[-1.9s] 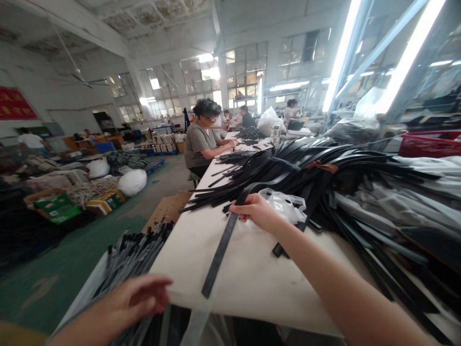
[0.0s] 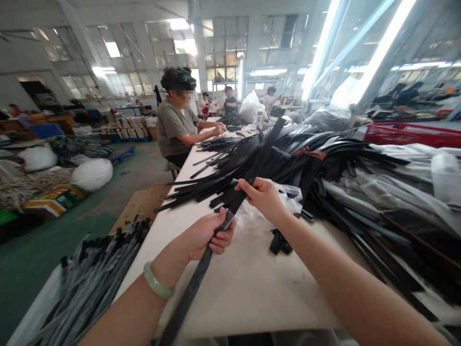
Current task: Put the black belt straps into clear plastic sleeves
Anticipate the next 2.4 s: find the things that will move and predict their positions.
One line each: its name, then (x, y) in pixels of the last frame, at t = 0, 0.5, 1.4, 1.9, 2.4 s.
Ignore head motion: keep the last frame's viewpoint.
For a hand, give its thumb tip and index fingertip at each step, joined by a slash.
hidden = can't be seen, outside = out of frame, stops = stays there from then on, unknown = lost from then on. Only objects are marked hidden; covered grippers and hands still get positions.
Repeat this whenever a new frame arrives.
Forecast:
black belt strap: (225, 224) (216, 238) (203, 261) hidden outside
clear plastic sleeve: (193, 285) (193, 282) (197, 277) hidden outside
left hand: (228, 207)/(232, 229) (229, 208)/(230, 229) (217, 198)/(229, 221) unknown
right hand: (238, 182)/(236, 192) (241, 180)/(239, 189) (225, 198)/(232, 208) (215, 223)/(213, 220) (225, 208)/(222, 204)

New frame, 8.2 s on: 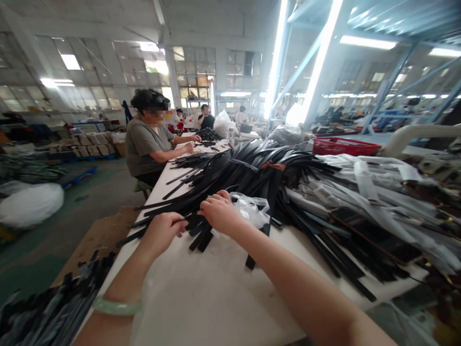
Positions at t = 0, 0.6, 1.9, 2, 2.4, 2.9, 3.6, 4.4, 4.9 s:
black belt strap: (196, 217) (196, 214) (144, 282) (124, 318) (190, 285) (154, 305) (154, 300) (125, 318) outside
clear plastic sleeve: (150, 288) (145, 295) outside hidden hidden outside outside outside outside
left hand: (190, 222)/(186, 233) (178, 217)/(179, 219) (80, 313)/(90, 312) outside/(82, 345) outside/(123, 335) outside/(117, 304) outside (110, 327)/(103, 342) (140, 329)/(130, 320)
right hand: (196, 214)/(203, 215) (205, 214)/(209, 214) (165, 273)/(178, 265) (149, 305)/(164, 293) outside (177, 283)/(171, 285) (177, 275)/(175, 276) (178, 271)/(184, 269) (173, 275)/(185, 274)

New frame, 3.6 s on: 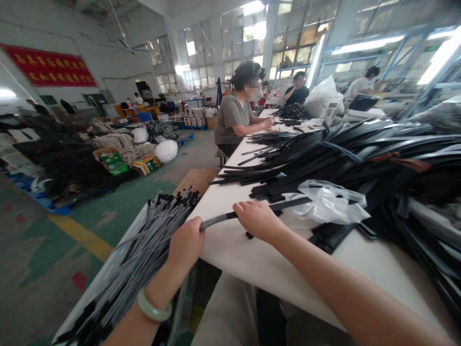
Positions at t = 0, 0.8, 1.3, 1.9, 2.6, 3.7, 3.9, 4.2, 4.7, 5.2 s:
black belt strap: (227, 216) (212, 215) (194, 228) (73, 233) hidden hidden hidden hidden hidden hidden
clear plastic sleeve: (184, 240) (183, 229) (190, 231) (73, 233) hidden hidden hidden hidden hidden hidden
clear plastic sleeve: hidden hidden hidden hidden (279, 201) (143, 214) (104, 218) (196, 243) (226, 243) (213, 238)
left hand: (198, 228)/(199, 230) (206, 214)/(202, 220) (218, 225)/(213, 218) (103, 223)/(91, 240) (277, 210)/(278, 203) unknown
right hand: (243, 211)/(241, 211) (244, 210)/(248, 211) (241, 209)/(248, 214) (240, 211)/(246, 210) (289, 181)/(281, 179) (275, 188)/(274, 177) (249, 198)/(247, 176) (217, 249)/(209, 235) (232, 207)/(236, 208) (216, 238)/(217, 238)

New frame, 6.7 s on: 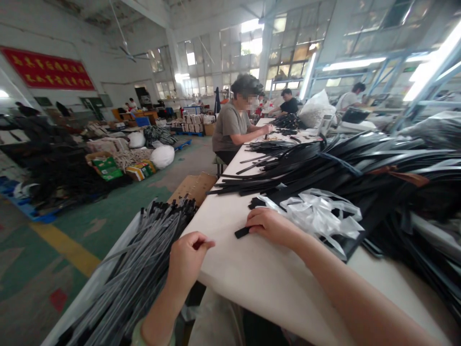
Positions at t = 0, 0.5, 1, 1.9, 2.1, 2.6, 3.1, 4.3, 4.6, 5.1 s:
black belt strap: (248, 230) (250, 225) (236, 230) (233, 240) (230, 228) (228, 229) (222, 238) (215, 242) (221, 244) (201, 251)
clear plastic sleeve: (192, 303) (191, 302) (193, 304) (141, 251) (145, 252) (179, 270) (110, 272) (163, 266) (172, 265) (194, 253)
left hand: (214, 241)/(209, 247) (211, 241)/(210, 246) (219, 241)/(216, 246) (193, 245)/(194, 248) (201, 245)/(201, 243) (190, 236)/(191, 235) (208, 237)/(209, 244) (213, 239)/(212, 247) (221, 238)/(221, 245) (220, 240)/(218, 236)
right hand: (250, 229)/(244, 229) (251, 225)/(248, 225) (234, 230)/(231, 231) (236, 233)/(240, 233) (235, 229)/(240, 230) (234, 228)/(238, 227) (235, 232)/(238, 235) (238, 233)/(242, 238) (237, 237)/(240, 239) (239, 234)/(241, 243)

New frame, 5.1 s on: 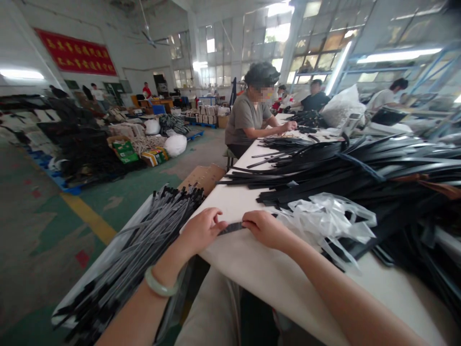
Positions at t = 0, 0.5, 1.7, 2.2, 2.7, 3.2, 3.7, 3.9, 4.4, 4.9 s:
black belt strap: (209, 231) (22, 269) hidden hidden hidden hidden hidden hidden hidden hidden
clear plastic sleeve: (202, 233) (22, 269) hidden hidden hidden hidden hidden hidden hidden hidden
clear plastic sleeve: hidden hidden (257, 209) (227, 198) (227, 179) (216, 196) (219, 206) (216, 206) (175, 208) (71, 213)
bunch of clear plastic sleeves: (328, 222) (328, 222) (328, 222) (330, 212) (334, 211) (324, 211) (314, 217) (326, 214) stops
left hand: (226, 224)/(225, 221) (83, 228)/(67, 246) (240, 201)/(235, 206) (198, 188)/(195, 193) (195, 169)/(189, 173) (185, 189)/(181, 193) (183, 204)/(171, 206) (186, 203)/(169, 207) unknown
right hand: (244, 222)/(246, 230) (241, 221)/(242, 220) (268, 225)/(261, 197) (272, 211)/(266, 207) (288, 202)/(291, 197) (338, 198)/(332, 199) (319, 191)/(320, 170) (279, 205)/(266, 186) (265, 209)/(251, 200) (276, 204)/(267, 195)

